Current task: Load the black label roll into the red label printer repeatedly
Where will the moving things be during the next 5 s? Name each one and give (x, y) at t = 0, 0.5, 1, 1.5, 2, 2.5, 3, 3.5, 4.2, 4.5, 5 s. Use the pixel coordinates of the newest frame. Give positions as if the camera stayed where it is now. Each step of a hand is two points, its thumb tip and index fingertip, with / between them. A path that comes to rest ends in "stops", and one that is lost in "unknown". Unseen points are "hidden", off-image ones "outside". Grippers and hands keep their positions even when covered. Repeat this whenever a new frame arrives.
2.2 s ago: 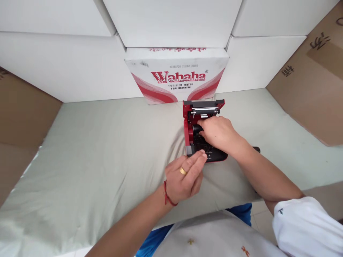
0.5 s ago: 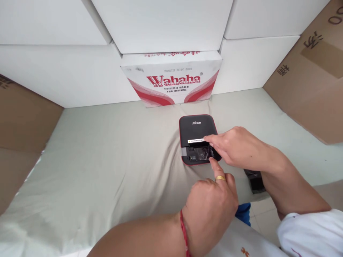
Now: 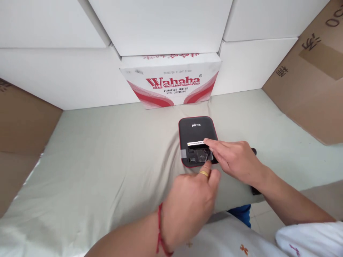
black label roll: (195, 136) (195, 136) (195, 136) (192, 135) (239, 153) (221, 167) stops
black label roll: (253, 152) (253, 152) (253, 152) (253, 152) (253, 152) (247, 153) (231, 152) (212, 145) (193, 134) (192, 137) (195, 135)
left hand: (204, 183)/(211, 184) (183, 149)/(176, 126) (185, 150)/(176, 125) (185, 151)/(176, 126) (184, 151)/(176, 126) (184, 151)/(180, 128) unknown
right hand: (215, 150)/(204, 147) (227, 167)/(207, 163) (219, 158)/(203, 159) (197, 135)/(196, 136) (237, 155)/(232, 151) (251, 152)/(246, 147) (232, 154)/(225, 151) (215, 147)/(206, 139) (196, 131)/(194, 132) (197, 140)/(191, 137) (221, 168)/(205, 162)

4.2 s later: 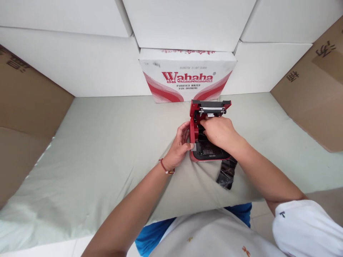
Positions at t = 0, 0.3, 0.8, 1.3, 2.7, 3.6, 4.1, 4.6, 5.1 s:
black label roll: (229, 163) (229, 163) (229, 163) (229, 163) (229, 163) (229, 163) (232, 157) (233, 152) (241, 139)
black label roll: (203, 130) (205, 132) (207, 130) (207, 130) hidden (204, 131) (253, 135) (262, 154) (262, 154)
left hand: (194, 144)/(191, 122) (193, 143)/(188, 127) (210, 169)/(221, 156) (209, 168)/(218, 156) (194, 144)/(185, 119) (195, 145)/(190, 122) (196, 144)/(191, 122) stops
right hand: (206, 127)/(202, 128) (209, 135)/(202, 132) (231, 163)/(217, 156) (221, 114)/(214, 101) (227, 165)/(215, 159) (209, 128)/(206, 131) (250, 143)/(245, 138) (239, 152)/(235, 150) (244, 143)/(236, 135)

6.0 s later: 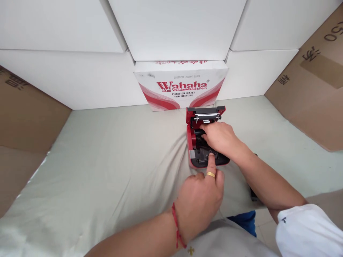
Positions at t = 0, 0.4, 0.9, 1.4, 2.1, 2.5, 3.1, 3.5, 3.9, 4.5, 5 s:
black label roll: (201, 134) (204, 136) hidden hidden hidden hidden (202, 139) (202, 138) (207, 142) (205, 141) (207, 134)
left hand: (210, 184)/(214, 173) (222, 186)/(222, 174) (225, 193)/(224, 182) (223, 190)/(223, 183) (190, 149)/(182, 129) (196, 150)/(179, 123) (195, 152)/(187, 127) (193, 153)/(188, 128) (194, 153)/(189, 130) (194, 153)/(192, 133) (194, 153)/(192, 132)
right hand: (205, 135)/(202, 132) (220, 111)/(214, 102) (225, 142)/(215, 138) (231, 155)/(220, 154) (226, 165)/(212, 163) (227, 168)/(213, 162) (209, 137)/(204, 137) (208, 138)/(206, 135) (213, 142)/(210, 136) (213, 139)/(208, 138) (212, 135)/(207, 128)

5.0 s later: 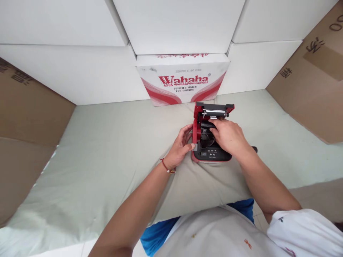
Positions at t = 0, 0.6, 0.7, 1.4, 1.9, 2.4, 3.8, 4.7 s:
black label roll: (208, 127) (245, 146) (238, 152) (235, 151) stops
black label roll: (254, 150) (254, 150) (254, 150) (259, 149) (246, 140) (211, 131) (211, 132) hidden
left hand: (196, 145)/(194, 126) (195, 145)/(194, 126) (196, 145)/(194, 126) (196, 144)/(194, 126) (195, 144)/(194, 126) (195, 144)/(193, 126) (213, 165)/(216, 146) (215, 174)/(216, 158)
right hand: (213, 128)/(208, 122) (247, 148)/(241, 142) (243, 152)/(237, 147) (257, 151)/(250, 145) (244, 143)/(236, 136) (213, 131)/(207, 124) (228, 105)/(223, 94) (234, 145)/(219, 144)

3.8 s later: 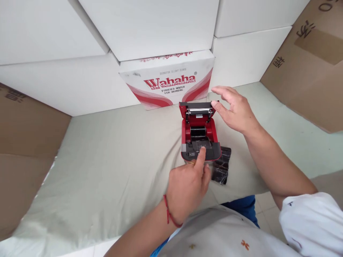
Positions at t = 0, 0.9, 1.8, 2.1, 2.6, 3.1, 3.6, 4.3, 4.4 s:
black label roll: (198, 132) hidden hidden hidden hidden hidden (186, 134) stops
left hand: (202, 166)/(204, 146) (204, 175)/(205, 159) (178, 145)/(169, 123) (184, 148)/(177, 123) (183, 145)/(176, 125) (185, 146)/(176, 125) (184, 146)/(182, 130) stops
right hand: (212, 102)/(207, 92) (223, 143)/(208, 143) (216, 159)/(200, 159) (208, 167)/(193, 162) (203, 175)/(188, 166) (199, 172)/(188, 163) (203, 131)/(201, 129) stops

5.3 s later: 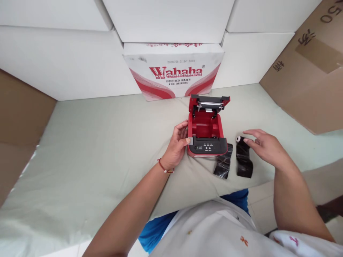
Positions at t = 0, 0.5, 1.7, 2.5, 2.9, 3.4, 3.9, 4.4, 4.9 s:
black label roll: (228, 149) (231, 153) (204, 127) (204, 127) (204, 127) hidden hidden hidden hidden
black label roll: (244, 141) (253, 140) stops
left hand: (191, 138)/(188, 124) (190, 138)/(188, 124) (212, 174)/(214, 163) (219, 164)/(215, 144) (219, 168)/(217, 148) (213, 178)/(219, 155) (212, 176)/(220, 158) (208, 160)/(208, 158) (197, 132)/(191, 124)
right hand: (245, 138)/(241, 136) (232, 155)/(225, 151) (213, 117)/(208, 119) (219, 108)/(213, 100) (219, 111)/(213, 101) (225, 125)/(215, 124) (225, 139)/(222, 143) (223, 158)/(212, 145) (231, 147)/(225, 139)

